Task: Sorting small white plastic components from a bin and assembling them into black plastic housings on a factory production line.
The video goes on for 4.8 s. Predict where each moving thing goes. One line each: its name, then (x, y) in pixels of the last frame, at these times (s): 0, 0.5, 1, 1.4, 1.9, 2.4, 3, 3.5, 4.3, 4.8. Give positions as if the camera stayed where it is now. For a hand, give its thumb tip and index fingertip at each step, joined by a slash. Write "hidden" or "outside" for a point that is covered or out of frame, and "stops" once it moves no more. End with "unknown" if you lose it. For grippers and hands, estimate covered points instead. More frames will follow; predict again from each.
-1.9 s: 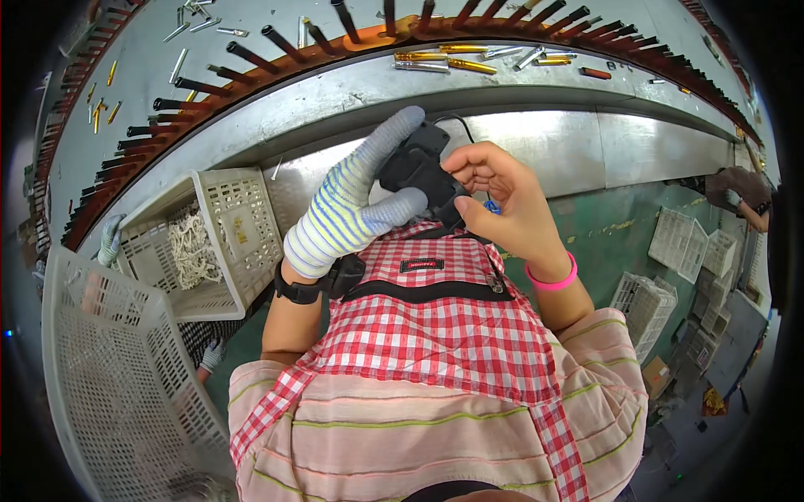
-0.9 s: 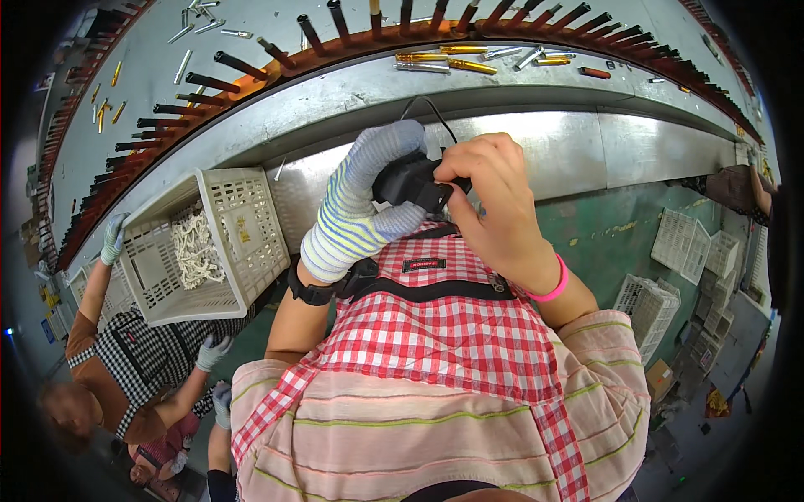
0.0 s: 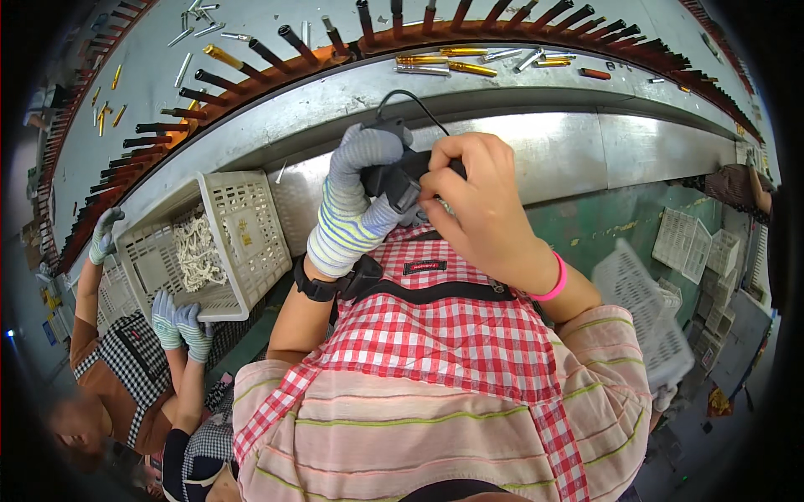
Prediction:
black device with strap and cable: (400, 173) (403, 185) (420, 190) (410, 189) (404, 207) (396, 207) (411, 183) (424, 180) (429, 182) (406, 222)
left hand: (415, 189)/(387, 152) (422, 200)/(393, 164) (441, 209)/(423, 171) (429, 202)/(406, 163) (423, 225)/(399, 181) (404, 217)/(382, 178) (385, 134)/(415, 142) (410, 134)/(425, 133) (442, 217)/(418, 150) (403, 235)/(402, 176)
right hand: (436, 197)/(434, 186) (440, 191)/(439, 183) (454, 194)/(462, 183) (449, 195)/(448, 188) (447, 206)/(452, 207) (439, 205)/(439, 184) (434, 181)/(431, 170) (425, 181)/(440, 162) (444, 200)/(462, 195) (446, 233)/(448, 212)

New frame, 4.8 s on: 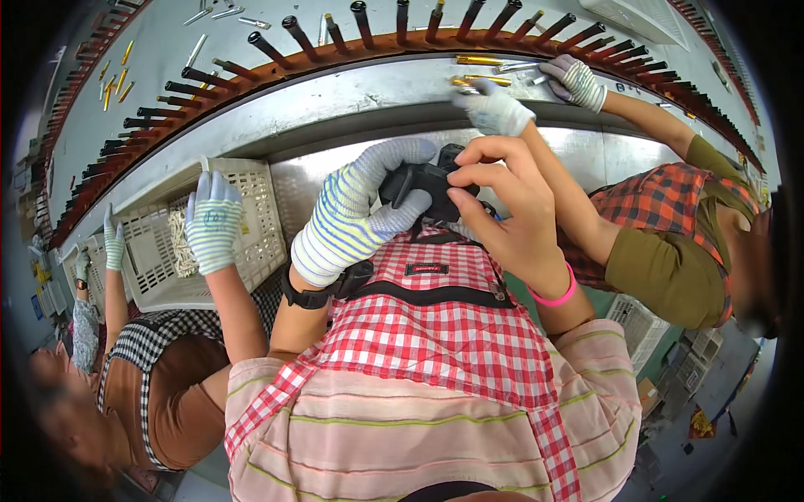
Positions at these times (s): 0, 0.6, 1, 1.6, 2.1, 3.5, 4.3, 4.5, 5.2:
black device with strap and cable: (425, 188) (427, 211) (419, 224) (412, 231) (409, 245) (410, 171) (412, 172) (414, 179) (417, 201)
left hand: (421, 200)/(423, 153) (431, 222)/(434, 179) (434, 238)/(434, 195) (426, 230)/(423, 201) (414, 239)/(417, 220) (388, 150)/(384, 121) (404, 167)/(400, 156) (413, 174)/(404, 164) (416, 215)/(415, 186)
right hand: (456, 199)/(460, 179) (457, 219)/(461, 212) (449, 226)/(454, 229) (443, 240)/(434, 230) (435, 243)/(428, 243) (417, 150)/(404, 143) (419, 143)/(411, 153) (411, 155)/(411, 162) (432, 185)/(419, 182)

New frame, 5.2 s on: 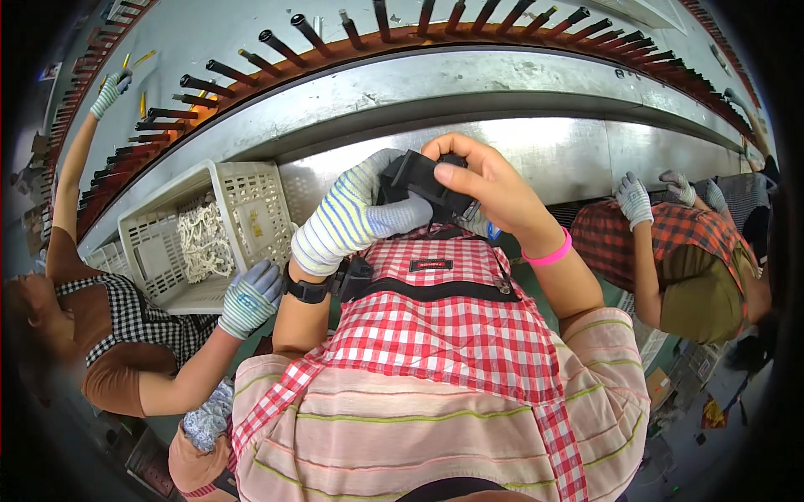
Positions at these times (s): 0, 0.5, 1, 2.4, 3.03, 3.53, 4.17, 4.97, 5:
black device with strap and cable: (425, 183) (424, 187) (433, 170) (441, 200) (424, 164) (397, 160) (417, 171) (419, 154) (419, 153)
left hand: (424, 197)/(421, 170) (422, 187)/(420, 169) (417, 176)/(420, 151) (444, 207)/(453, 184) (407, 142)/(405, 130) (371, 143)/(364, 136) (408, 157)/(404, 144) (410, 158)/(410, 125) (410, 160)/(410, 126)
right hand: (439, 166)/(426, 165) (432, 181)/(423, 160) (487, 135)/(442, 121) (443, 160)/(420, 145) (439, 209)/(441, 186) (510, 220)/(474, 197) (438, 168)/(429, 177) (431, 148)/(426, 163) (431, 148)/(427, 164)

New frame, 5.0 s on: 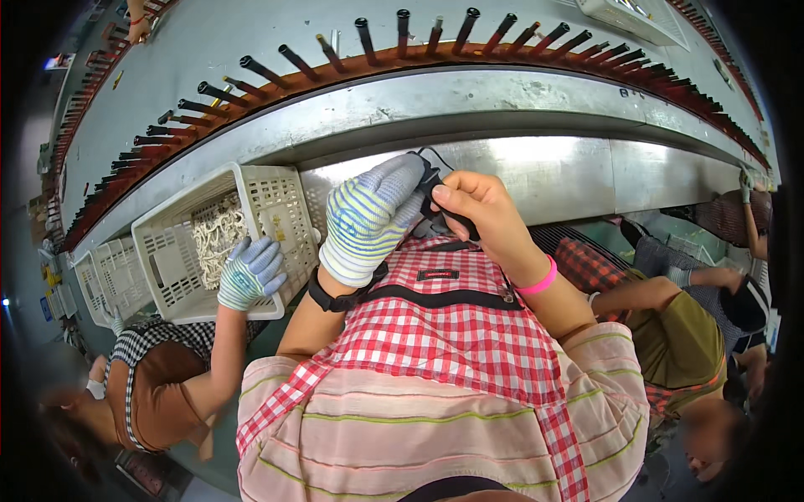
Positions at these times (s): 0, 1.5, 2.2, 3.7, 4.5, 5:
black device with strap and cable: (427, 196) (441, 200) (443, 195) (443, 199) (445, 244) (447, 263)
left hand: (418, 200)/(419, 168) (424, 207)/(433, 191) (425, 195)/(428, 182) (430, 188)/(431, 172) (430, 233)/(435, 224) (439, 246)/(442, 237)
right hand: (438, 192)/(434, 207) (453, 202)/(448, 217) (454, 183)/(446, 188) (448, 171)/(437, 176) (452, 224)/(446, 222) (460, 237)/(459, 228)

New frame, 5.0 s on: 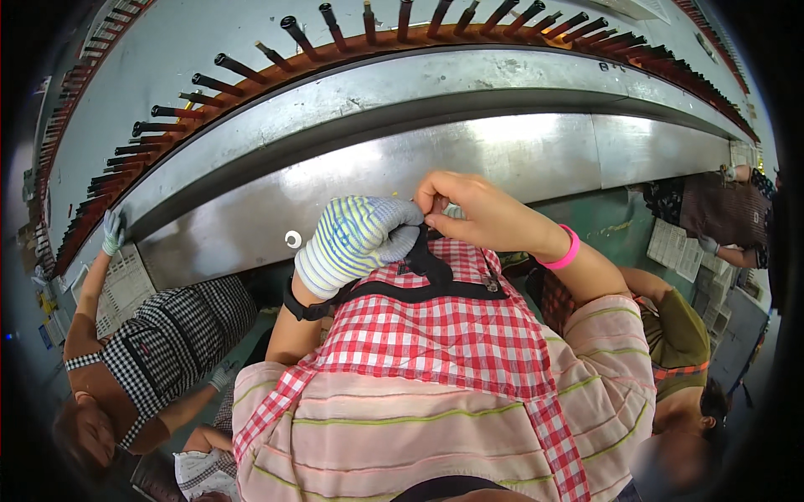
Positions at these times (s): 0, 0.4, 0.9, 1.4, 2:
black device with strap and cable: (421, 248) (423, 256) (416, 241) (410, 218) (423, 207)
left hand: (411, 231)/(413, 222) (411, 237)/(414, 231) (409, 232)/(410, 214) (406, 212)/(408, 194) (409, 211)/(406, 194)
right hand: (431, 221)/(430, 211) (436, 231)/(429, 217) (429, 225)/(430, 212) (426, 197)/(424, 185) (447, 142)/(443, 136)

